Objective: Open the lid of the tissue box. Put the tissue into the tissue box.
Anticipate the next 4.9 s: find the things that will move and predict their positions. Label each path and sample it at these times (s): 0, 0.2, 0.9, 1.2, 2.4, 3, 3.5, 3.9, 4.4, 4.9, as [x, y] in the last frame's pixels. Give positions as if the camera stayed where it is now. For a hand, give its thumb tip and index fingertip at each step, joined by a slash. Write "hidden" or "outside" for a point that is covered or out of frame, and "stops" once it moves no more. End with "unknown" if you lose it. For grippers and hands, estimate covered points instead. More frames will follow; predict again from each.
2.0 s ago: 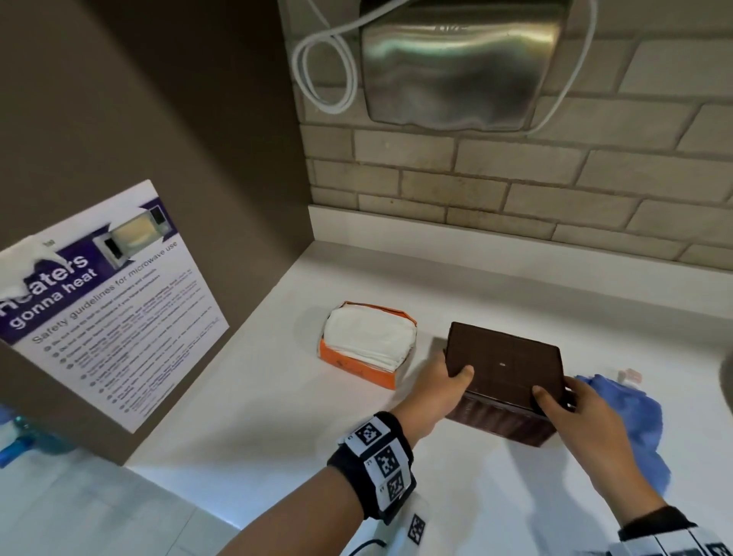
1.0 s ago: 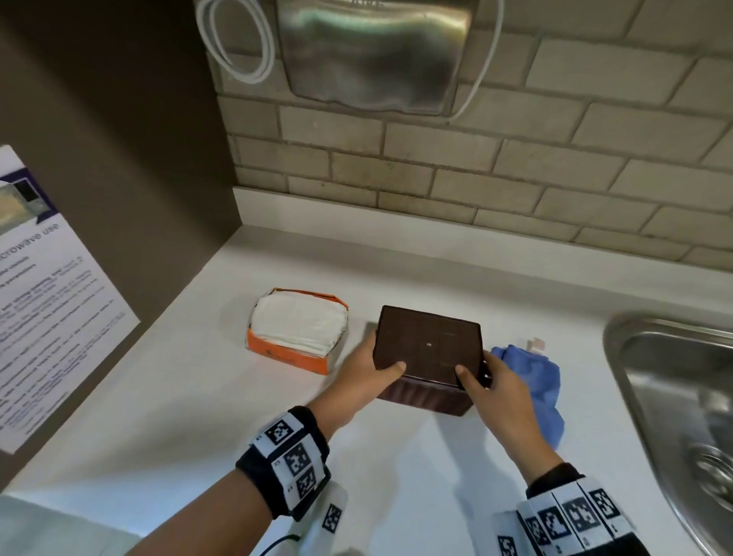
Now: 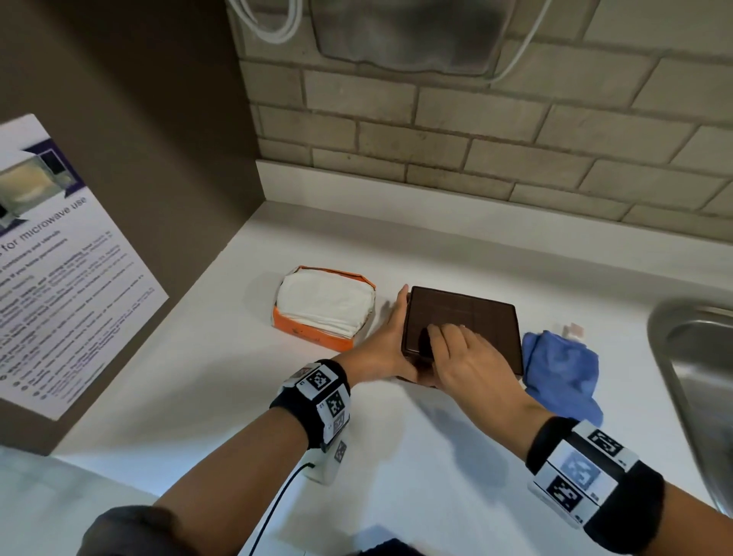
flat brown tissue box lid: [463, 329] [464, 327] [465, 323] [463, 325] [479, 446] [459, 462] [452, 463] stops
left hand: [431, 382]/[408, 283] [439, 387]/[408, 289] [437, 371]/[423, 283] [437, 372]/[429, 288] [414, 379]/[424, 373] [408, 433]/[401, 437] [369, 381]/[372, 391] [304, 279]/[301, 278] [317, 292]/[302, 281] [316, 294]/[288, 277]
right hand: [456, 369]/[444, 347] [459, 386]/[450, 346] [522, 352]/[504, 344] [511, 379]/[504, 350] [532, 406]/[508, 415] [488, 415]/[474, 415] [438, 402]/[427, 393] [351, 304]/[350, 316] [343, 305]/[367, 311] [336, 303]/[349, 312]

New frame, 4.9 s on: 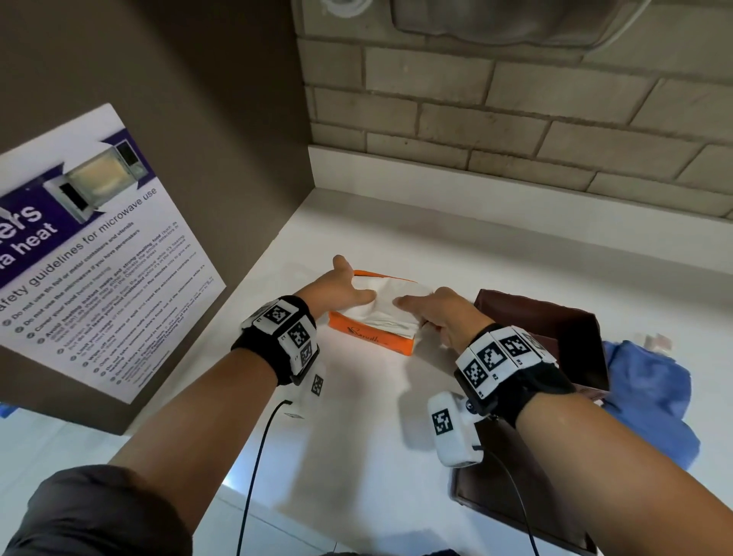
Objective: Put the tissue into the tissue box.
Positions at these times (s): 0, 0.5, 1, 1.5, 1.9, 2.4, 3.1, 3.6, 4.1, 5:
thick stack of white tissues: [384, 304] [377, 306] [380, 296] [388, 266] [453, 262] [604, 245] [576, 335] [575, 343] [559, 348] [543, 337]
left hand: [374, 290]/[344, 271] [367, 289]/[340, 280] [364, 282]/[333, 252] [366, 251]/[343, 227] [408, 234]/[384, 216] [519, 224]/[505, 216] [517, 308]/[498, 282] [514, 308]/[520, 302] [508, 334]/[503, 320] [457, 293]/[468, 283]
right hand: [397, 301]/[412, 313] [390, 320]/[396, 306] [400, 300]/[402, 286] [414, 256]/[407, 246] [494, 238]/[469, 247] [636, 266]/[566, 261] [583, 323]/[611, 328] [564, 337]/[595, 337] [567, 344]/[576, 330] [520, 321]/[520, 283]

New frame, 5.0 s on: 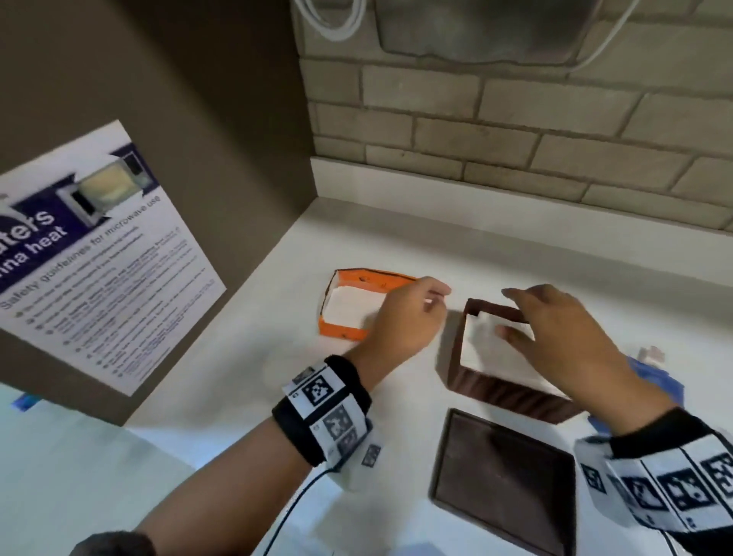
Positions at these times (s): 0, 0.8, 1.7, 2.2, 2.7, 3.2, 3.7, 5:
thinner stack of white tissues: [352, 306] [377, 311] [363, 279] [471, 306] [523, 338] [521, 332] [513, 351] [520, 349]
left hand: [438, 299]/[451, 290] [372, 316]/[348, 307] [345, 264]/[348, 254] [446, 278]/[440, 265] [515, 319]/[494, 279] [492, 327]/[476, 294] [477, 335]/[494, 312] [432, 474]/[455, 473]
right hand: [499, 328]/[502, 290] [403, 310]/[397, 314] [378, 297]/[394, 290] [566, 259]/[498, 274] [608, 318]/[601, 309] [575, 317]/[599, 298] [550, 341]/[550, 324] outside/[559, 537]

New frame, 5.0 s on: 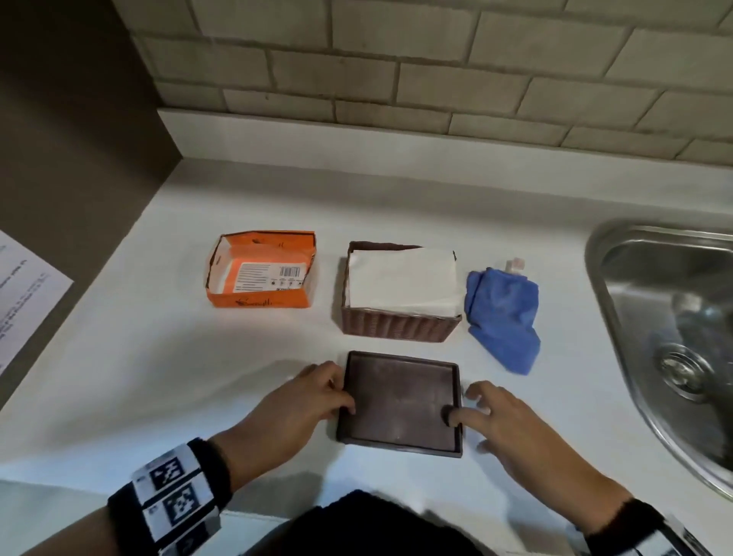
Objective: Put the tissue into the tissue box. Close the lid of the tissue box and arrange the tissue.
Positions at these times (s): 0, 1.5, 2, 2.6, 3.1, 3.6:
brown ribbed tissue box: [401, 304] [401, 304] [401, 304] [399, 302] [394, 285] [418, 279]
flat brown tissue box lid: [401, 402] [404, 276] [402, 277] [403, 278] [396, 279] [413, 318]
left hand: [336, 416]/[357, 408] [355, 248]/[344, 272] [357, 252]/[354, 260] [356, 256]/[350, 286] [351, 244]/[356, 261] [343, 237]/[373, 249]
right hand: [495, 485]/[448, 434] [459, 251]/[460, 253] [445, 273]/[456, 264] [446, 278]/[440, 288] [449, 260]/[448, 299] [494, 244]/[472, 270]

